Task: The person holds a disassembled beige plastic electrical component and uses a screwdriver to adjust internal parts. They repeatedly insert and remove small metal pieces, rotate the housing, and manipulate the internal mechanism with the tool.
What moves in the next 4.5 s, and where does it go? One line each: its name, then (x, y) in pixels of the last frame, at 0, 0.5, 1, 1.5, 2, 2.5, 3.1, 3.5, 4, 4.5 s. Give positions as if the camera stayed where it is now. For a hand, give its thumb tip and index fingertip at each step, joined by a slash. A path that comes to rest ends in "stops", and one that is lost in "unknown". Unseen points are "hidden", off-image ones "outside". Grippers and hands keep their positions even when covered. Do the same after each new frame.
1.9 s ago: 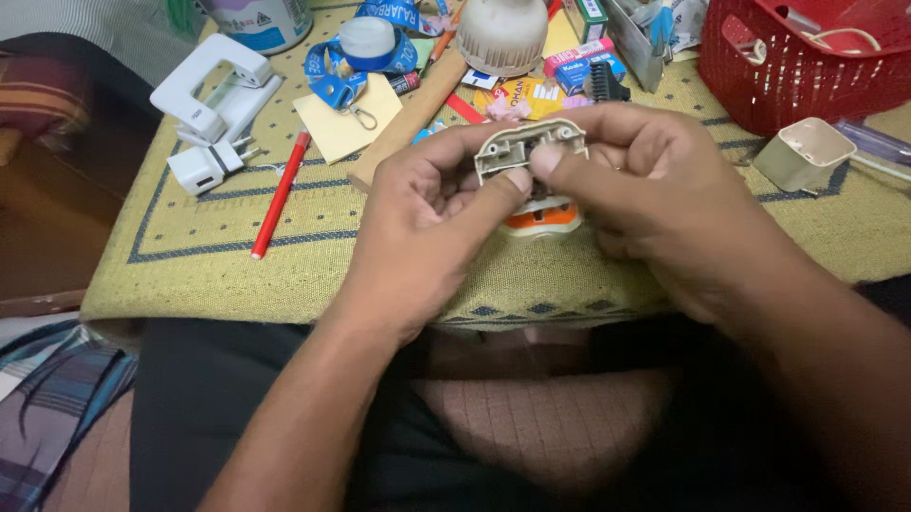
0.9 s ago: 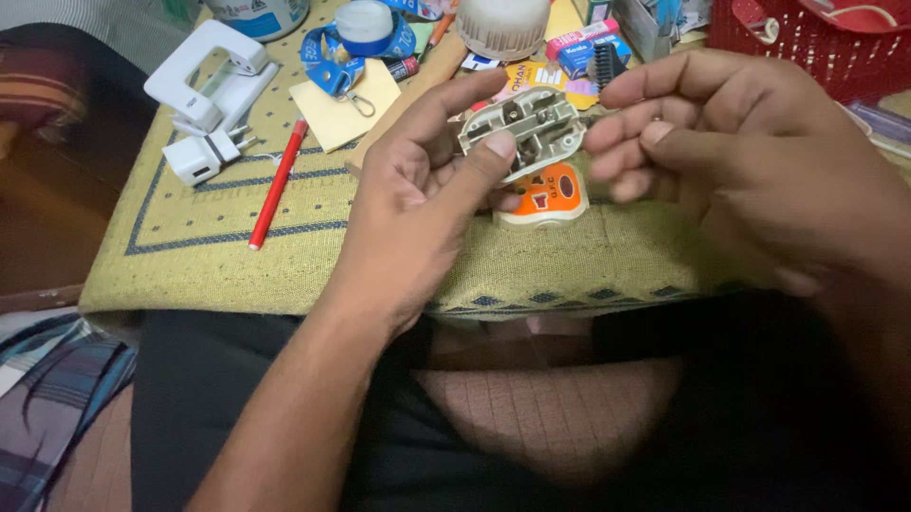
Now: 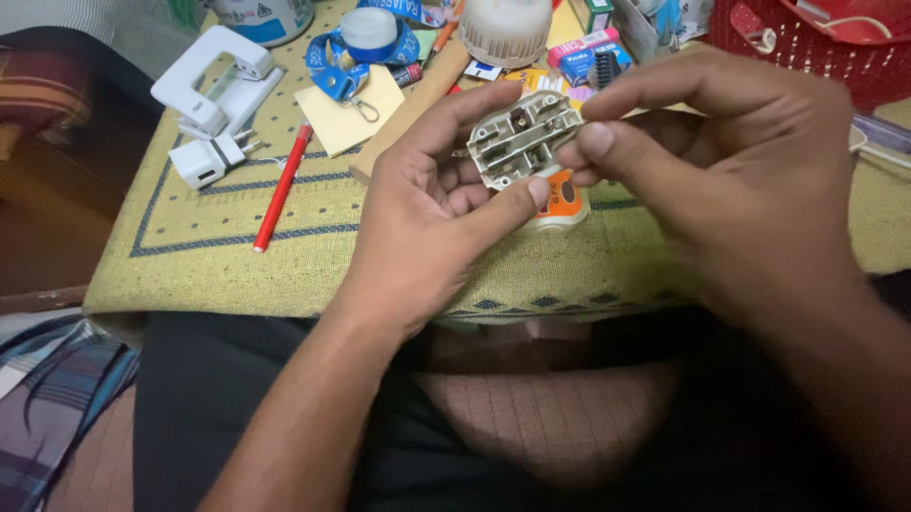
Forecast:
beige plastic plug adapter housing: (524, 139) (521, 144) (516, 146) (527, 143) (515, 139) (500, 133) (429, 94) (449, 94) (500, 119) (509, 131)
thin flat metal screwdriver tool: hidden hidden hidden hidden (603, 144) (603, 144) (635, 139) (673, 72) (725, 39) (630, 56)
left hand: (545, 189)/(521, 91) (542, 192)/(522, 91) (542, 192)/(518, 93) (542, 191)/(520, 93) (530, 172)/(512, 93) (513, 157)/(495, 88) (389, 91)/(412, 86) (459, 120)/(428, 71) (515, 160)/(478, 73) (529, 174)/(492, 87)
right hand: (596, 135)/(594, 107) (566, 170)/(557, 145) (554, 176)/(551, 161) (599, 141)/(616, 98) (582, 190)/(562, 133) (578, 190)/(559, 131) (659, 155)/(663, 137) (691, 88)/(710, 79) (715, 26)/(697, 31) (672, 34)/(654, 41)

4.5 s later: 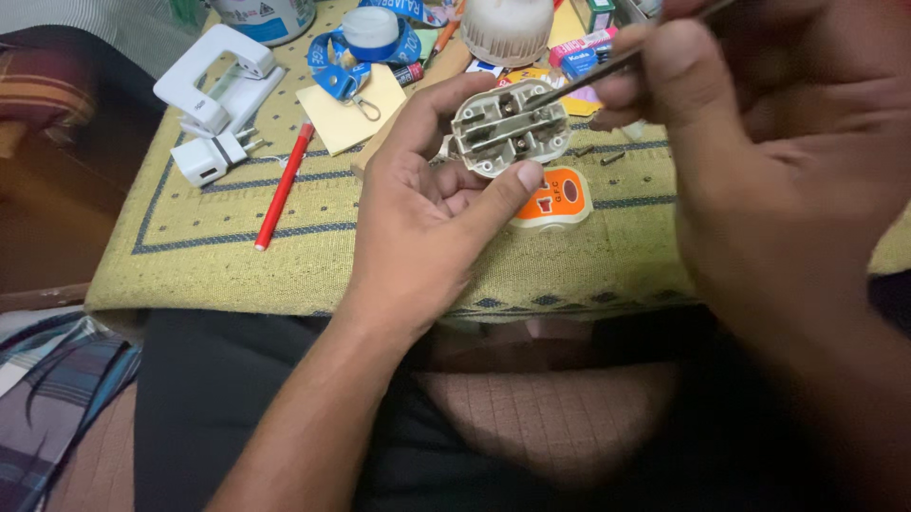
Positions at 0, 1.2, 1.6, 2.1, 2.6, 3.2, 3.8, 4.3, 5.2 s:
thin flat metal screwdriver tool: (633, 54) (559, 83) (552, 82) (631, 78) (621, 77) (652, 82) (635, 73) (649, 52) (639, 30)
right hand: (675, 31)/(657, 39) (583, 83)/(606, 72) (587, 51)/(582, 62) (650, 38)/(648, 48) (624, 49)/(628, 50) (576, 122)/(602, 111) (683, 48)/(659, 65) (612, 76)/(620, 66) (716, 37)/(676, 51)

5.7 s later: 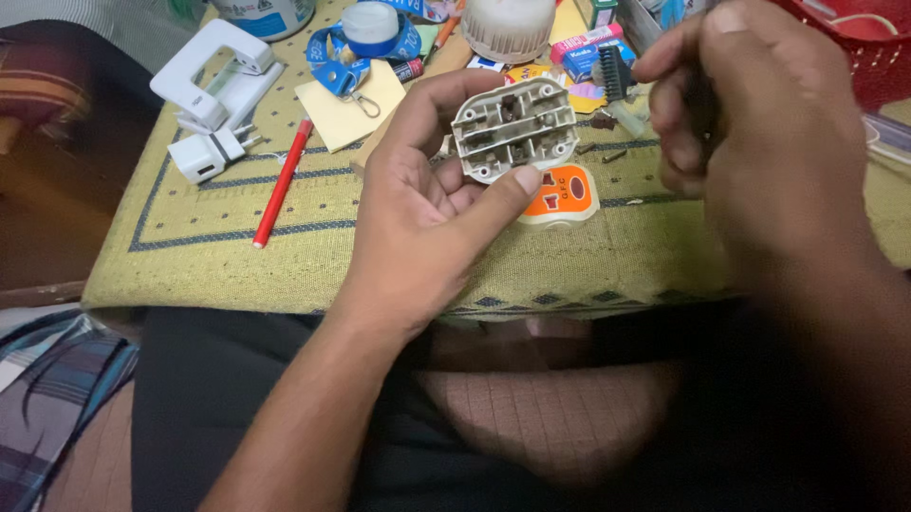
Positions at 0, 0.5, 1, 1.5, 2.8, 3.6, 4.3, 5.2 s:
beige plastic plug adapter housing: (514, 129) (489, 114) (415, 84) (444, 91) (453, 94) (463, 100) stops
thin flat metal screwdriver tool: (691, 86) (717, 128) (655, 117) hidden (756, 175) stops
small metal pin: (613, 156) (613, 156) (613, 156) (611, 154) (531, 143) (506, 140) (540, 122) hidden
left hand: (529, 175)/(498, 86) (508, 159)/(468, 81) (416, 102)/(394, 63) (427, 93)/(425, 65) (396, 60)/(464, 103) (420, 67)/(451, 118) (424, 70)/(447, 121) (469, 105)/(440, 77)
right hand: (725, 22)/(661, 75) (699, 44)/(680, 59) (660, 142)/(667, 106) (626, 165)/(627, 143) (538, 153)/(543, 133) (515, 156)/(517, 139) (542, 147)/(553, 135) (594, 157)/(591, 137)

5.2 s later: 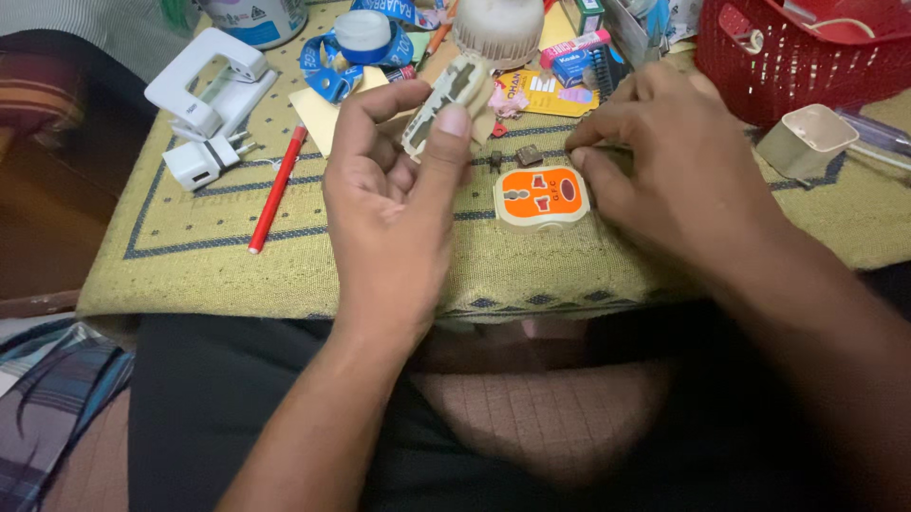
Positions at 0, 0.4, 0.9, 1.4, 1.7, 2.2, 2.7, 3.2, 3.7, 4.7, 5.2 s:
beige plastic plug adapter housing: (450, 105) (429, 100) (436, 106) (448, 107) (453, 107) (457, 118) (474, 125) (464, 138) (472, 141) (473, 148) (473, 151)
thin flat metal screwdriver tool: (731, 175) (731, 175) (731, 175) (731, 175) (731, 175) (686, 144) (659, 126) (668, 37) (579, 50) (516, 113) (524, 115)
small metal pin: (572, 149) (599, 86) (518, 111) (500, 126) (495, 129) hidden hidden hidden hidden hidden hidden
left hand: (458, 110)/(430, 83) (377, 87)/(431, 104) (393, 77)/(428, 122) (419, 98)/(434, 123) (431, 97)/(442, 122) (476, 131)/(432, 101) (505, 165)/(440, 71) (499, 169)/(444, 83) (512, 179)/(473, 78) (521, 186)/(489, 82) (514, 191)/(485, 89)
right hand: (582, 160)/(579, 140) (602, 110)/(588, 82) (530, 127)/(530, 118) (511, 133)/(506, 115) (505, 136)/(500, 118) (662, 58)/(661, 63) (673, 141)/(682, 94) (673, 51)/(662, 45) (634, 27)/(628, 24) (525, 121)/(532, 110) (526, 123)/(528, 108)

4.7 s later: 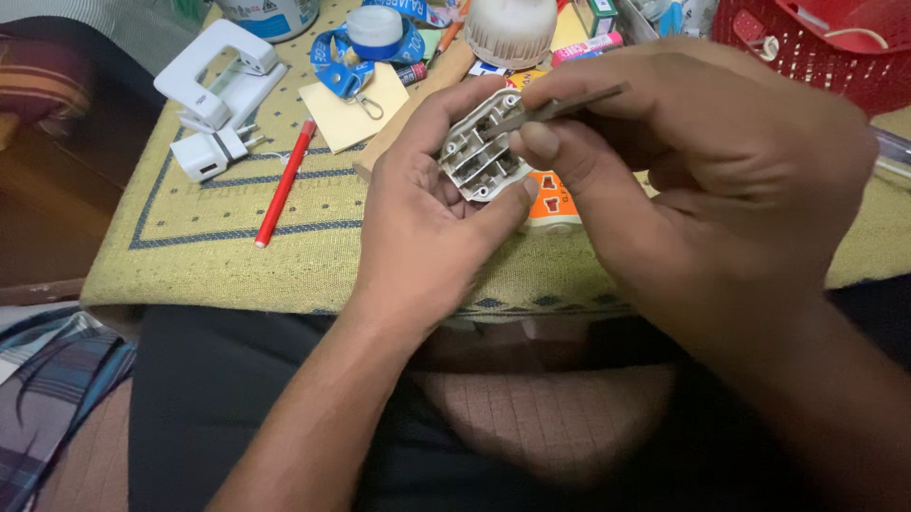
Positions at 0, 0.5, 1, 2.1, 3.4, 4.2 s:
beige plastic plug adapter housing: (488, 146) (487, 149) (496, 171) (445, 122) (461, 125) (469, 133)
thin flat metal screwdriver tool: (555, 110) (562, 112) (567, 93) (360, 97) stops
left hand: (535, 186)/(507, 80) (528, 190)/(501, 88) (522, 154)/(535, 121) (404, 110)/(431, 82) (410, 110)/(432, 85) (417, 110)/(445, 95)
right hand: (547, 120)/(554, 109) (547, 122)/(550, 107) (557, 122)/(550, 87) (519, 154)/(516, 127) (513, 125)/(515, 169) (519, 150)/(522, 170)

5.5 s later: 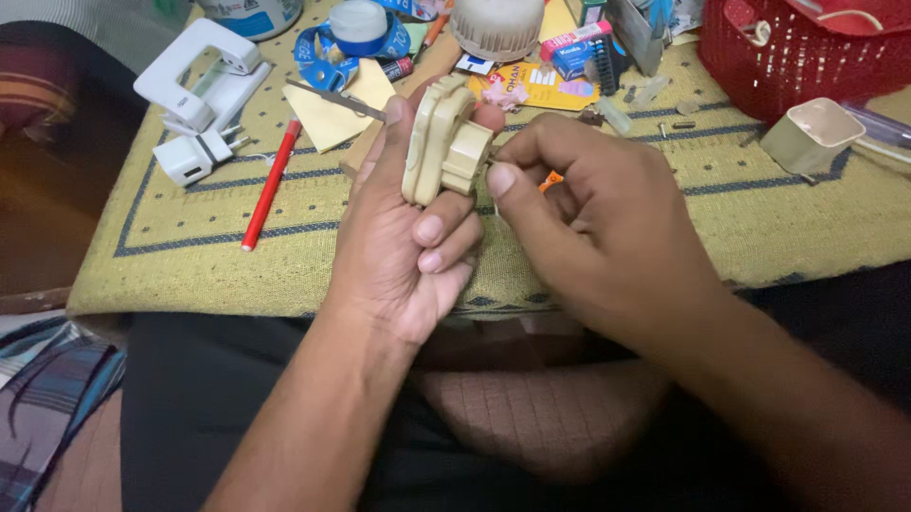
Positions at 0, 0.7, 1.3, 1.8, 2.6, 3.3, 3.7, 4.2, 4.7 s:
beige plastic plug adapter housing: (444, 141) (457, 148) (497, 143) (497, 138) (482, 153) (471, 143) (492, 121) (465, 129) (519, 141)
thin flat metal screwdriver tool: (346, 102) (352, 97) (378, 44) (411, 28) (387, 56) (399, 50) hidden hidden hidden
left hand: (386, 102)/(447, 91) (396, 94)/(467, 85) (437, 73)/(476, 102) (454, 63)/(463, 63) (403, 54)/(432, 58) (390, 21)/(419, 35) (564, 84)/(567, 56) (482, 29)/outside (488, 54)/outside
right hand: (500, 182)/(505, 191) (499, 180)/(513, 237) (533, 178)/(517, 177) (543, 161)/(536, 152) (526, 178)/(521, 155) (524, 186)/(526, 154) (625, 78)/(606, 32) (632, 116)/(624, 70) (525, 197)/(511, 81)

